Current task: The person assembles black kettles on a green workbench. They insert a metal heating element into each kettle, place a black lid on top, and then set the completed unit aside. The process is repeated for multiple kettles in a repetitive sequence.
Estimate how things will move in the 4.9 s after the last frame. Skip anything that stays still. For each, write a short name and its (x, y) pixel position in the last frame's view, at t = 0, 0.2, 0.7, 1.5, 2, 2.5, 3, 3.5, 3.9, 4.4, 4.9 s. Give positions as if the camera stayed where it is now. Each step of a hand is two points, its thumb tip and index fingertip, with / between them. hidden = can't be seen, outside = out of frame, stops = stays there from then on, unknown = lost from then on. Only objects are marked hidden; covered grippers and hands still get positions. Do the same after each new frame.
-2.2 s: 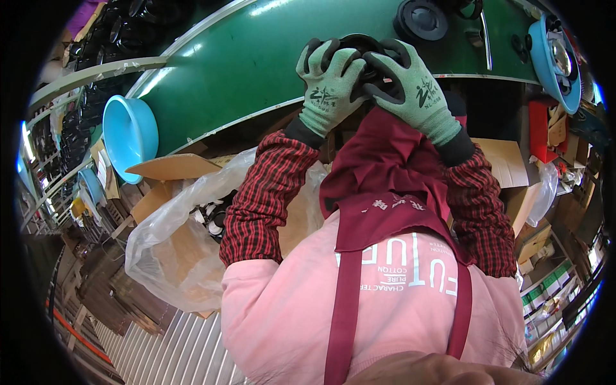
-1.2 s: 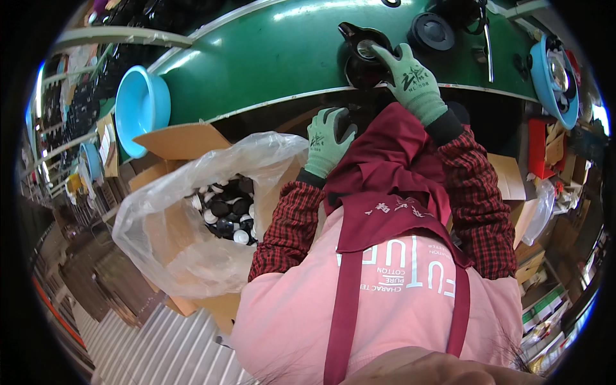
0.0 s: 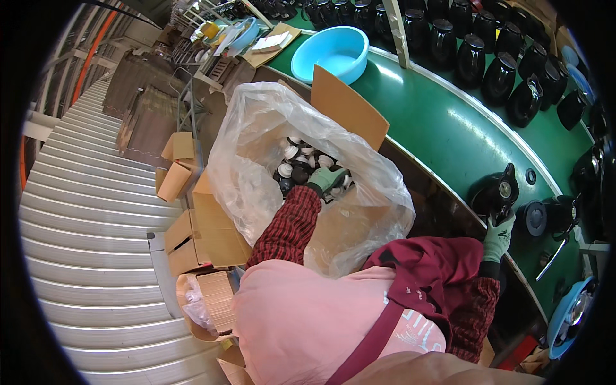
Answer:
black kettle: (494, 194) (491, 188) (491, 184) (489, 182) (492, 185) (488, 193) (550, 131) (536, 120) stops
black and white kettle lid: (338, 179) (413, 176) (514, 175) (533, 166) (504, 162) (515, 191) (562, 124) (548, 104) stops
black kettle: hidden hidden hidden hidden hidden (595, 168) (595, 168) (585, 155) hidden (514, 270) (474, 283)
left hand: (344, 180)/(333, 166) (408, 178)/(410, 162) (496, 190)/(509, 159) (524, 168)/(532, 158) (491, 196)/(503, 163) (480, 195)/(505, 210) (478, 182)/(483, 160) (475, 185)/(482, 164) (477, 174)/(478, 154) (455, 241)/(465, 255) (419, 253)/(438, 242)
right hand: (489, 214)/(512, 208) (483, 211)/(499, 209) (475, 201)/(491, 201) (472, 200)/(489, 199) (472, 199)/(487, 198) (486, 215)/(492, 202) (541, 135)/(543, 140) (583, 169)/(591, 163) (591, 162)/(599, 148) (486, 303)/(502, 295) (475, 322)/(488, 307)

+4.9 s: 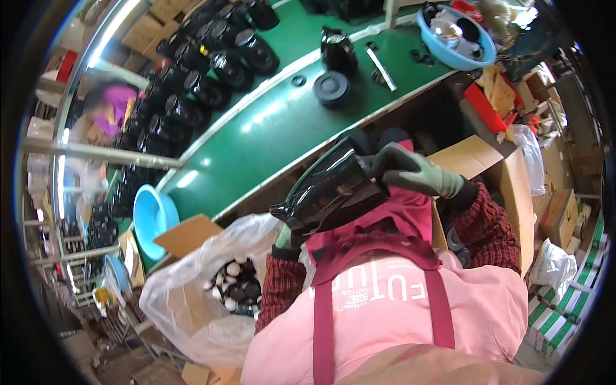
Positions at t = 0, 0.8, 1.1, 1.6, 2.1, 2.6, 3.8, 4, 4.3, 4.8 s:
black kettle: (327, 191) (303, 197) (285, 195) (301, 179) (308, 179) (309, 183) (293, 206) (302, 198) (307, 186) (317, 204)
round black base cap: (331, 88) (326, 84) (312, 89) (334, 155) (346, 154) (348, 172) (353, 166) (366, 159) (355, 164) (342, 196)
left hand: (319, 223)/(314, 201) (315, 222)/(303, 206) (301, 222)/(289, 209) (301, 214)/(294, 191) (295, 212)/(284, 191) (303, 205)/(303, 185) (288, 208)/(292, 192) (285, 200)/(282, 179) (283, 208)/(282, 184) (319, 219)/(313, 191)
right hand: (382, 188)/(372, 169) (312, 99)/(332, 67) (312, 105)/(330, 68) (335, 193)/(334, 124) (351, 165)/(341, 135) (372, 178)/(369, 121) (369, 214)/(340, 133) (370, 195)/(346, 136) (364, 194)/(345, 132) (366, 227)/(325, 149)

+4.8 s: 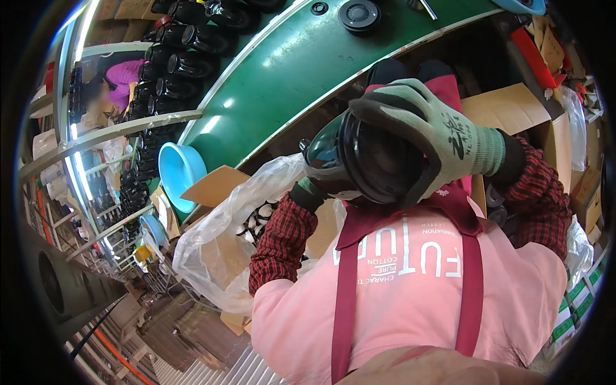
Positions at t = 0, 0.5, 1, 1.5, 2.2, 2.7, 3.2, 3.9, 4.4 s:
black kettle: (351, 159) (354, 161) (334, 126) (347, 131) (409, 106) (412, 137) (419, 143) (426, 117) (429, 105)
round black base cap: (383, 157) (431, 123) (374, 107) (406, 99) hidden hidden hidden hidden (472, 77)
left hand: (353, 165)/(346, 132) (325, 157)/(323, 123) (342, 151)/(333, 120) (310, 155)/(318, 132) (405, 166)/(374, 86) (425, 181)/(404, 146) (428, 178)/(411, 153) (422, 177)/(394, 112) (320, 99)/(310, 56)
right hand: (409, 192)/(361, 96) (415, 97)/(389, 112) (401, 147)/(378, 44) (411, 115)/(393, 64) (418, 136)/(412, 104) unknown

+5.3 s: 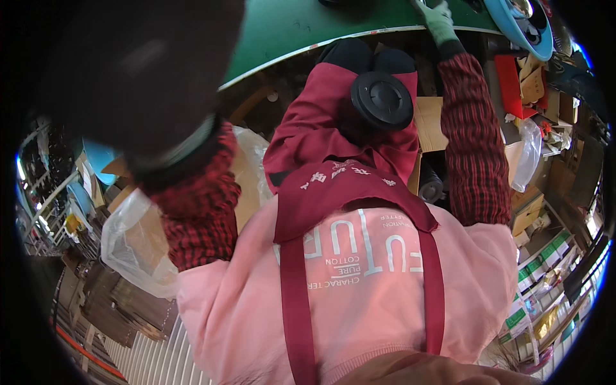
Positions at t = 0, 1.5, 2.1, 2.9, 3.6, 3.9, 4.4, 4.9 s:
metal T-handle wrench: (422, 5) (404, 91) (415, 113) (394, 103) (381, 98) (379, 106) (380, 111) (384, 115)
left hand: outside (382, 92)/(382, 76) (396, 43)/(407, 22) (316, 89)/(309, 81) (349, 96)/(367, 82) (350, 105)/(369, 91) (373, 103)/(390, 104) (385, 112)/(396, 116)
right hand: (415, 2)/outside (406, 86)/(404, 61) (380, 131)/(372, 111) (313, 60)/(314, 54) (382, 109)/(396, 102) (385, 126)/(397, 125) (370, 129)/(381, 142) (365, 128)/(365, 138)

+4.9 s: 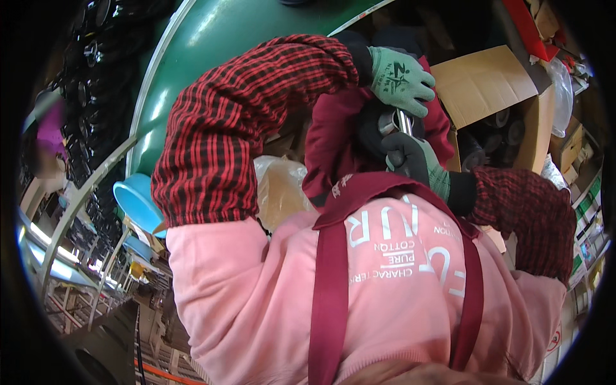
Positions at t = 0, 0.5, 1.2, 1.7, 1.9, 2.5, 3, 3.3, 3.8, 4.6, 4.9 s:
black kettle: (379, 137) (379, 137) (396, 126) (311, 109) (268, 120) (239, 102) (223, 110) (219, 112) (217, 110) outside outside
round black base cap: (385, 127) (385, 127) (407, 117) hidden hidden hidden hidden hidden hidden hidden hidden
metal T-handle wrench: (401, 120) (418, 104) outside outside stops
left hand: (402, 107)/(416, 108) (394, 66)/(421, 51) (394, 156)/(360, 83) (241, 127)/(283, 84) (227, 128)/(265, 90) (246, 125)/(256, 106) (242, 129)/(200, 125) (240, 128)/(210, 110) (239, 126)/(172, 119) (238, 72)/(208, 73) (241, 73)/(210, 75)
right hand: (386, 137)/(388, 147) (402, 104)/(413, 123) outside (392, 133)/(379, 96) (329, 124)/(311, 94) (276, 111)/(274, 88) (265, 107)/(265, 82) (255, 121)/(257, 96) (253, 121)/(251, 96) outside outside

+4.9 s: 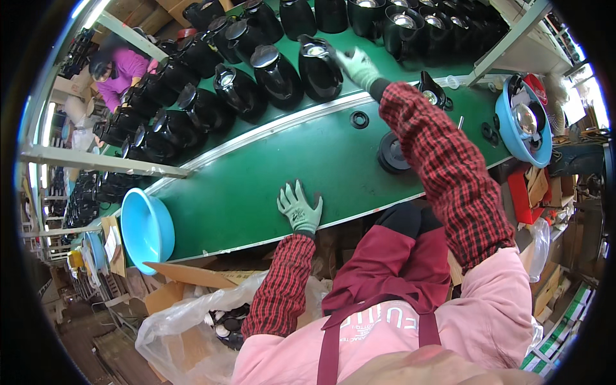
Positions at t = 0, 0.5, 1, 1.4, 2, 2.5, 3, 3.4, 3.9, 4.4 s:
black kettle: (321, 70) (321, 70) (321, 70) (321, 70) (313, 72) (319, 77) (316, 137) (318, 151) stops
black kettle: (402, 32) (404, 38) (392, 188) (359, 284) (296, 207) (303, 204) (295, 207) (295, 209) (291, 210) (288, 213)
left hand: (318, 197)/(295, 181) (319, 198)/(297, 182) (346, 213)/(361, 199) (334, 278)/(342, 262) (310, 224)/(297, 209) (311, 222)/(296, 207) (310, 224)/(297, 206) (304, 227)/(294, 211) (299, 227)/(291, 212) (302, 229)/(298, 214)
right hand: (330, 54)/(345, 51) (403, 38)/(400, 22) (450, 211)/(451, 195) (420, 297)/(418, 290) (308, 77)/(319, 47) (318, 75)/(323, 54) (322, 148)/(319, 124) (309, 173)/(306, 148) (304, 174)/(303, 147) (337, 164)/(332, 119)

